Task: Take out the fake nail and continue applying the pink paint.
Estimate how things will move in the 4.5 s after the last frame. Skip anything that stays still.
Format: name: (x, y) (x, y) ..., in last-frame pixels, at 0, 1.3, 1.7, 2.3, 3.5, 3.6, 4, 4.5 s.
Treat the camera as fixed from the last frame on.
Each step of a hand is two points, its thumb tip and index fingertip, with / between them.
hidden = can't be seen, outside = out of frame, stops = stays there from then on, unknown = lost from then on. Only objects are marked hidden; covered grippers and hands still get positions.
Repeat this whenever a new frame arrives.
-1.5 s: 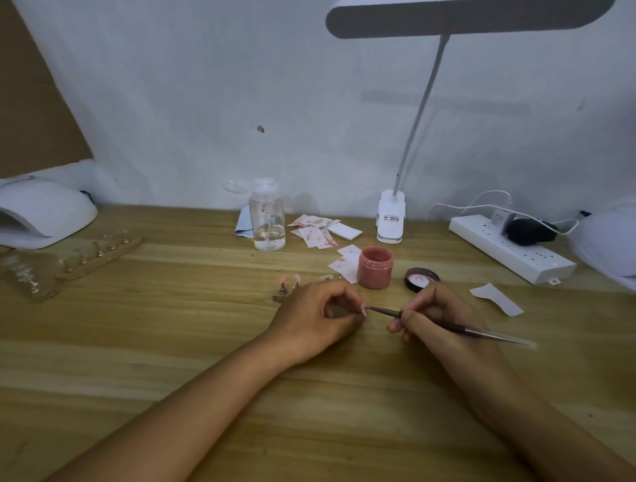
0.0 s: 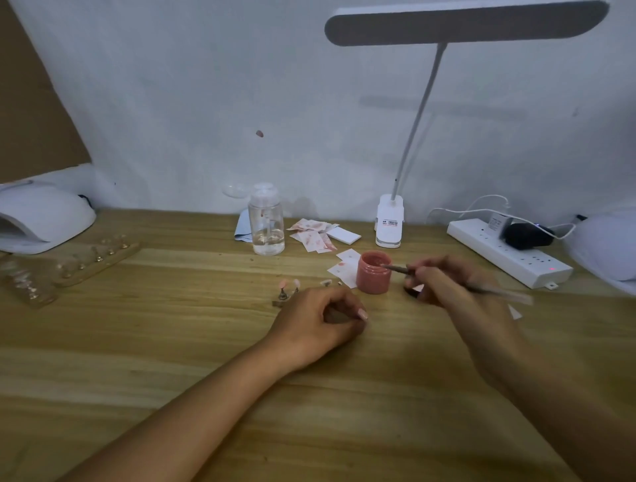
nail art brush: (457, 283) (446, 323) (449, 325) (449, 326) (439, 257) (435, 243) (417, 250) (451, 327)
right hand: (413, 271)/(407, 268) (399, 309)/(405, 319) (400, 315)/(405, 320) (400, 313)/(406, 319) (413, 252)/(416, 250) (403, 241)/(411, 245) (384, 247)/(391, 258) (411, 318)/(411, 320)

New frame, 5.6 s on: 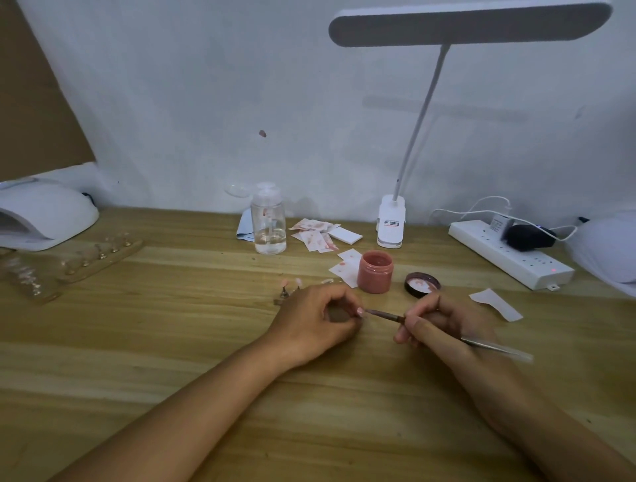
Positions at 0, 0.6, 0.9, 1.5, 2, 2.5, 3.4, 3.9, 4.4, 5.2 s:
nail art brush: (447, 334) (447, 337) (447, 337) (448, 337) (452, 336) (452, 337) (454, 331) (460, 302) (414, 249) (446, 336)
right hand: (405, 318)/(407, 322) (403, 318)/(405, 324) (402, 319)/(403, 324) (400, 322)/(402, 324) (408, 321)/(409, 323) (407, 322)/(408, 324) (411, 320)/(422, 327) (413, 290)/(411, 281) (383, 248)/(392, 253) (399, 319)/(403, 321)

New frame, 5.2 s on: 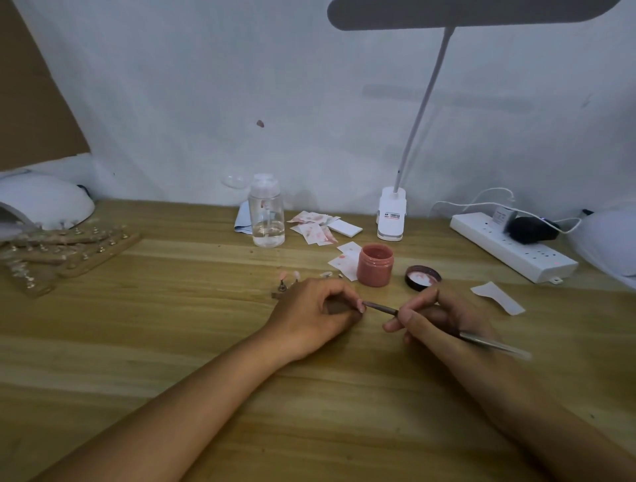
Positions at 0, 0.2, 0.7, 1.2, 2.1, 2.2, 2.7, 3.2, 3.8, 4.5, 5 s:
nail art brush: (447, 330) (446, 330) (454, 329) (453, 335) (457, 337) (454, 336) (458, 336) (455, 331) (459, 337) (470, 334) (462, 329)
right hand: (399, 312)/(404, 315) (399, 312)/(403, 312) (405, 310)/(407, 314) (401, 320)/(403, 316) (404, 322)/(406, 318) (402, 321)/(405, 318) (407, 320)/(407, 317) (404, 313)/(408, 317) (404, 322)/(408, 320) (417, 319)/(419, 320) (409, 311)/(414, 314)

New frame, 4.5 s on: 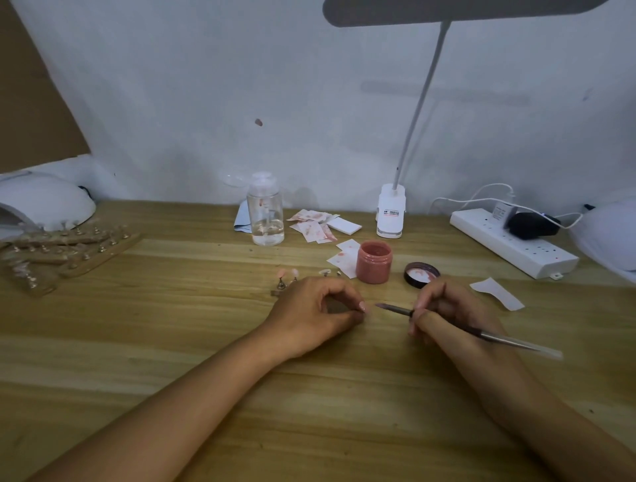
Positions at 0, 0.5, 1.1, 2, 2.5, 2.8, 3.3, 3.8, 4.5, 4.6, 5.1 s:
nail art brush: (468, 330) (460, 325) (453, 333) (458, 329) (468, 274) (414, 238) (459, 314) (449, 324) (456, 313) (428, 307) (397, 285)
fake nail on metal peg: (362, 307) (362, 309) (364, 310) (365, 307) (362, 301) (361, 302) (361, 303) (362, 303) (366, 288) (369, 289) (361, 271)
left hand: (361, 316)/(364, 309) (365, 316)/(366, 311) (363, 316)/(366, 309) (362, 315)/(369, 312) (359, 309)/(364, 305) (357, 309)/(364, 308) (358, 310)/(364, 310) (359, 310)/(363, 307) (364, 295)/(369, 292) (365, 298)/(371, 291) (353, 277)/(350, 258)
right hand: (415, 316)/(417, 316) (406, 307)/(411, 310) (400, 319)/(403, 318) (405, 311)/(407, 311) (421, 256)/(425, 263) (371, 238)/(393, 247) (410, 302)/(414, 312) (397, 310)/(401, 312) (408, 287)/(411, 273) (381, 306)/(393, 271) (371, 281)/(367, 247)

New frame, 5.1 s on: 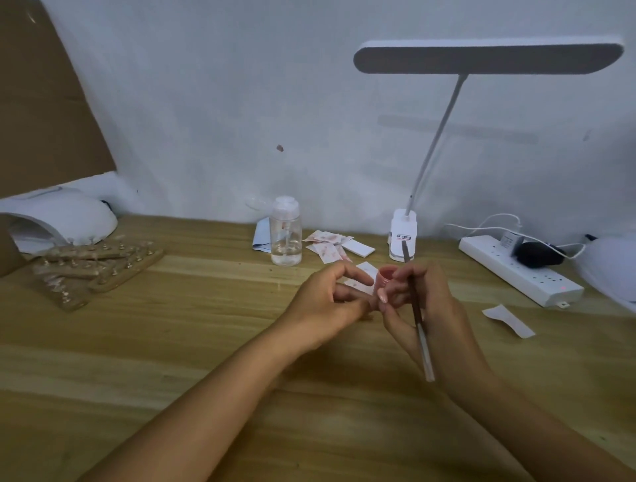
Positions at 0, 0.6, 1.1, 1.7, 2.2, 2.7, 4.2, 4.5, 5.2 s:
nail art brush: (417, 312) (367, 301) (355, 308) (391, 353) (388, 349) (390, 350) (374, 319) (418, 357) (468, 334)
fake nail on metal peg: (383, 296) (342, 292) (333, 304) (340, 297) stops
fake nail on metal peg: (350, 299) (350, 299) (350, 299) (350, 299) (350, 299) (350, 299) (353, 305) (394, 343) (392, 337)
nail peg holder strip: (324, 309) (324, 309) (327, 311) (335, 311) (334, 311) (335, 311) (336, 310) (341, 306) (341, 307)
left hand: (376, 303)/(374, 284) (320, 322)/(311, 302) (318, 317)/(317, 303) (321, 321)/(319, 304) (322, 322)/(320, 304) (322, 321)/(319, 303) (324, 315)/(321, 301) (326, 314)/(322, 277) (395, 345)/(394, 337)
right hand: (391, 306)/(391, 276) (342, 298)/(349, 272) (333, 318)/(336, 287) (358, 332)/(368, 324) (354, 332)/(362, 328) (358, 331)/(364, 329) (364, 314)/(358, 289) (401, 354)/(393, 325) (436, 303)/(431, 289)

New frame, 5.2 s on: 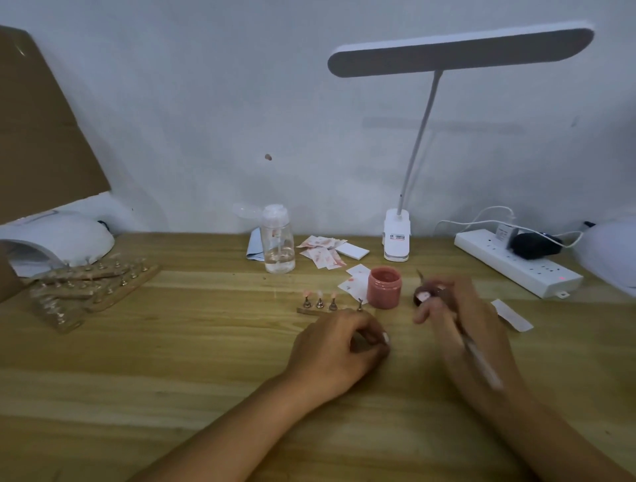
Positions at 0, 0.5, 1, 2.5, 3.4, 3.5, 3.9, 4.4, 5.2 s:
nail art brush: (458, 331) (433, 266) (433, 267) (462, 337) (459, 327) (462, 327) (473, 326) (461, 326) (468, 324)
right hand: (424, 301)/(419, 287) (413, 263)/(409, 269) (411, 260)/(410, 262) (409, 333)/(416, 334) (409, 316)/(423, 330) (413, 319)/(428, 330) (424, 318)/(439, 330) (412, 316)/(425, 331) (422, 314)/(430, 327)

